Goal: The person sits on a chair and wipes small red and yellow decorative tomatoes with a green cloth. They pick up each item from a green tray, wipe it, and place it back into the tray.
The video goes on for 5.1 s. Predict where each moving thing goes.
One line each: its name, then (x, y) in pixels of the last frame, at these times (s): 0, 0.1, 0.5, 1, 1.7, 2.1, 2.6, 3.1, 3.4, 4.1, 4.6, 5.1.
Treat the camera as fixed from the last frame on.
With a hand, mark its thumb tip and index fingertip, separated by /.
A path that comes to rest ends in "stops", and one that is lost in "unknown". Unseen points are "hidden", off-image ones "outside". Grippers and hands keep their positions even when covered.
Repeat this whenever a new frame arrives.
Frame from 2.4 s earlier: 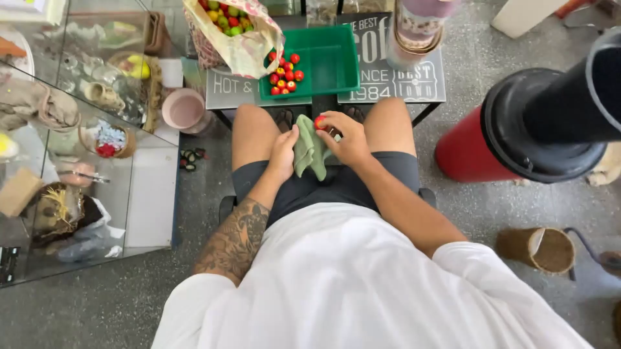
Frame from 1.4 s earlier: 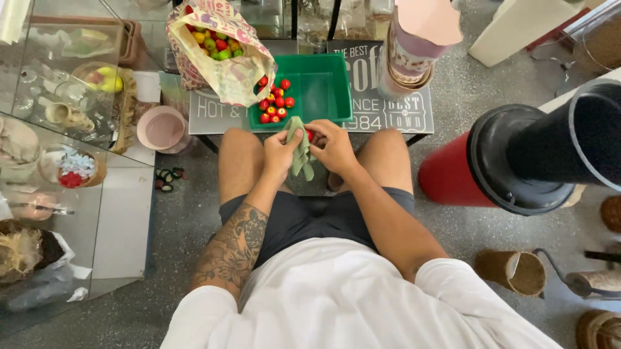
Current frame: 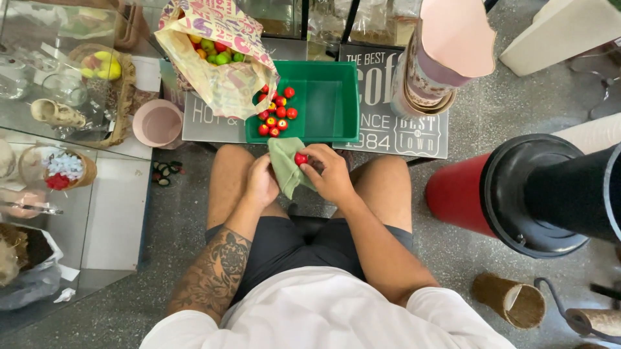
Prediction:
green cloth: (286, 165) (291, 167) stops
small red and yellow tomato: (301, 159) (303, 160) (308, 161) (307, 161) (305, 160) (304, 161) (304, 162) (304, 162) (304, 163) (308, 152) (308, 146) (299, 157)
left hand: (279, 153)/(284, 152) (291, 157)/(293, 153) (297, 157)/(298, 156) (302, 162)/(300, 156) (300, 158)/(301, 156) (298, 155)/(299, 154) (304, 159)/(302, 155) (308, 167)/(301, 157) (296, 157)/(297, 156) (281, 145)/(289, 149) (300, 158)/(299, 154) (293, 156)/(295, 155)
right hand: (302, 164)/(300, 150) (304, 165)/(298, 154) (306, 167)/(303, 153) (303, 170)/(304, 154) (300, 168)/(307, 154) (299, 171)/(301, 155) (301, 168)/(309, 160) (296, 171)/(302, 157) (298, 171)/(297, 155) (310, 160)/(309, 147) (307, 155)/(309, 137) (301, 163)/(300, 147)

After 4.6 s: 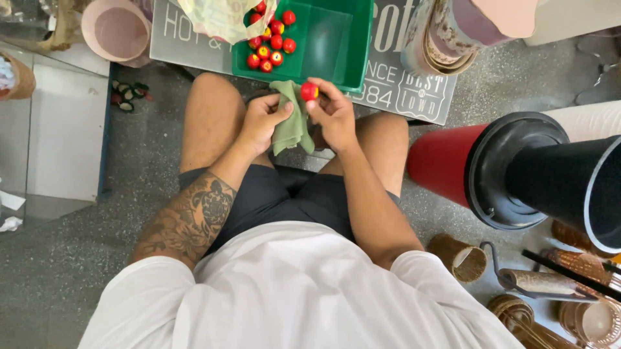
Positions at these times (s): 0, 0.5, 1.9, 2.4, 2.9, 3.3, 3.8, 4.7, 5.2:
green cloth: (290, 121) (286, 118) (290, 105) (285, 123) (284, 121) (284, 123) (284, 123) (284, 118) (286, 112)
small red and yellow tomato: (310, 91) (298, 103) hidden (297, 107) stops
right hand: (307, 102)/(312, 80) (298, 110)/(300, 91) (295, 115)/(299, 99) (295, 115)/(298, 96) stops

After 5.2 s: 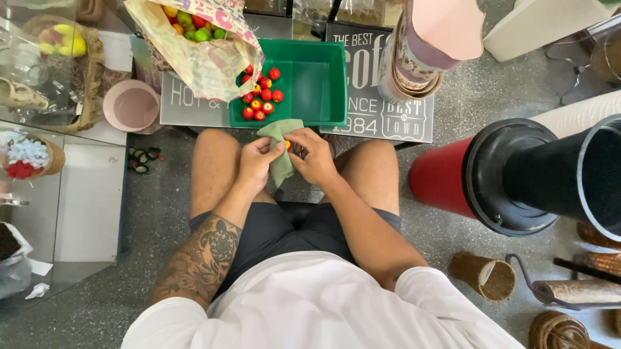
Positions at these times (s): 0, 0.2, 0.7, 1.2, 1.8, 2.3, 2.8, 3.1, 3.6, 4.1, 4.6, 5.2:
green cloth: (280, 151) (277, 155) (276, 158) (278, 160) (279, 163) (287, 166) (288, 165) (286, 165) (281, 163) (283, 160) stops
small red and yellow tomato: (287, 144) (288, 144) (285, 146) (288, 146) (292, 145) (300, 146) (299, 146) (299, 145) (291, 148) stops
right hand: (289, 151)/(285, 134) (289, 152)/(286, 135) (286, 157)/(282, 139) (286, 155)/(286, 139) (290, 157)/(289, 136) (297, 156)/(296, 137) (297, 156)/(295, 139) (296, 157)/(296, 135) (291, 157)/(288, 139) (291, 155)/(296, 142) (293, 158)/(292, 140) (294, 153)/(298, 137)

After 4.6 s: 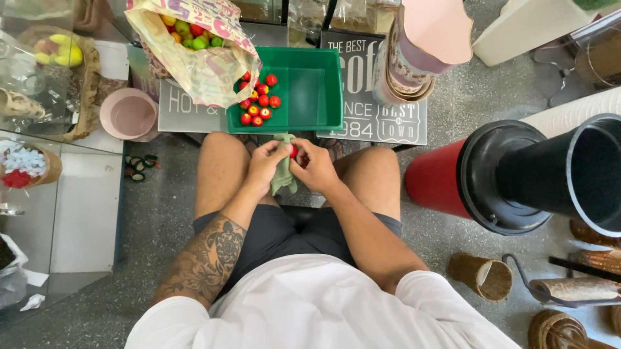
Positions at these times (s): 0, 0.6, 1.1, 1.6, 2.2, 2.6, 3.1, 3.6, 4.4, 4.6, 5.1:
small red and yellow tomato: (293, 151) (293, 149) (292, 152) (289, 152) (291, 136) (288, 111) (274, 117) stops
small red and yellow tomato: hidden hidden hidden hidden hidden hidden hidden hidden hidden (209, 58) (302, 155)
left hand: (292, 145)/(289, 144) (286, 142)/(285, 144) (293, 148)/(285, 144) (289, 147)/(279, 147) (289, 163)/(283, 159) (296, 175)/(284, 175) (293, 174)/(282, 176) (299, 179)/(293, 175) (293, 176)/(287, 175) (286, 172)/(285, 167) (288, 149)/(291, 149)
right hand: (292, 162)/(291, 144) (293, 156)/(297, 140) (291, 160)/(292, 144) (287, 160)/(289, 143) (290, 146)/(293, 127) (291, 118)/(288, 105) (277, 123)/(281, 106) (217, 71)/(215, 68) (191, 43)/(192, 23) (212, 80)/(202, 50) (297, 169)/(299, 146)

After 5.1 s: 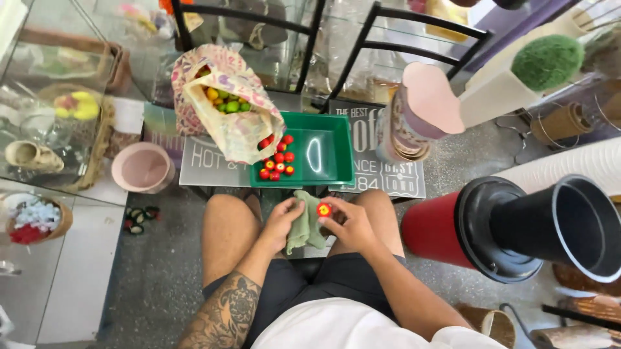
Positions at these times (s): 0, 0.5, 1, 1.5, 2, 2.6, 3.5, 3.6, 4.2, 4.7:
green cloth: (305, 222) (323, 246) (330, 257) (313, 248) (307, 245) (305, 247) (299, 238) stops
small red and yellow tomato: (324, 209) (342, 238) (346, 247) (328, 236) (318, 230) (315, 230) (310, 225) (314, 230) stops
left hand: (305, 203)/(307, 203) (339, 233)/(331, 223) (342, 239)/(341, 236) (326, 227)/(321, 224) (311, 222)/(309, 223) (309, 223)/(307, 222) (306, 215)/(303, 215) (312, 219)/(306, 217) stops
right hand: (319, 222)/(321, 201) (337, 248)/(338, 228) (343, 255)/(345, 237) (327, 244)/(328, 227) (317, 239)/(318, 222) (315, 238)/(314, 222) (310, 233)/(306, 218) (310, 235)/(312, 222) (311, 236)/(310, 219) (310, 241)/(306, 221)

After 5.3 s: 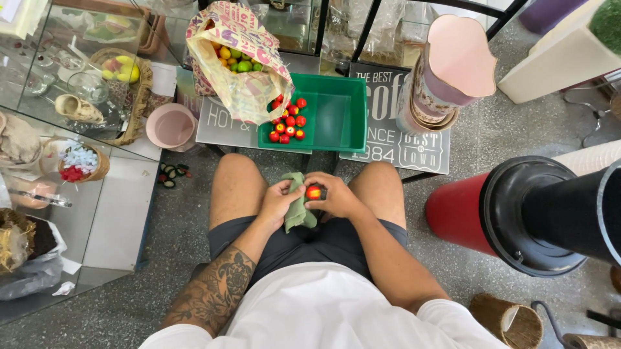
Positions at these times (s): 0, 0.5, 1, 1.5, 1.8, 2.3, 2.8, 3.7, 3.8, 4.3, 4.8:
green cloth: (297, 205) (307, 205) (306, 199) (303, 202) (301, 196) (305, 182) (303, 184) (304, 191) (302, 180) (306, 186) (307, 184)
small red and yellow tomato: (313, 193) (319, 189) (324, 186) (313, 194) (309, 194) (318, 179) (315, 181) (313, 187) (312, 176) (314, 182) (315, 182)
left hand: (307, 186)/(302, 183) (309, 188)/(304, 184) (303, 181)/(306, 178) (310, 186)/(307, 180) (307, 183)/(303, 177) (260, 168)/(228, 145) (282, 161)/(278, 138) unknown
right hand: (304, 205)/(306, 186) (323, 183)/(328, 189) (320, 192)/(324, 177) (308, 203)/(309, 184) (303, 204)/(306, 187) (310, 188)/(316, 173) stops

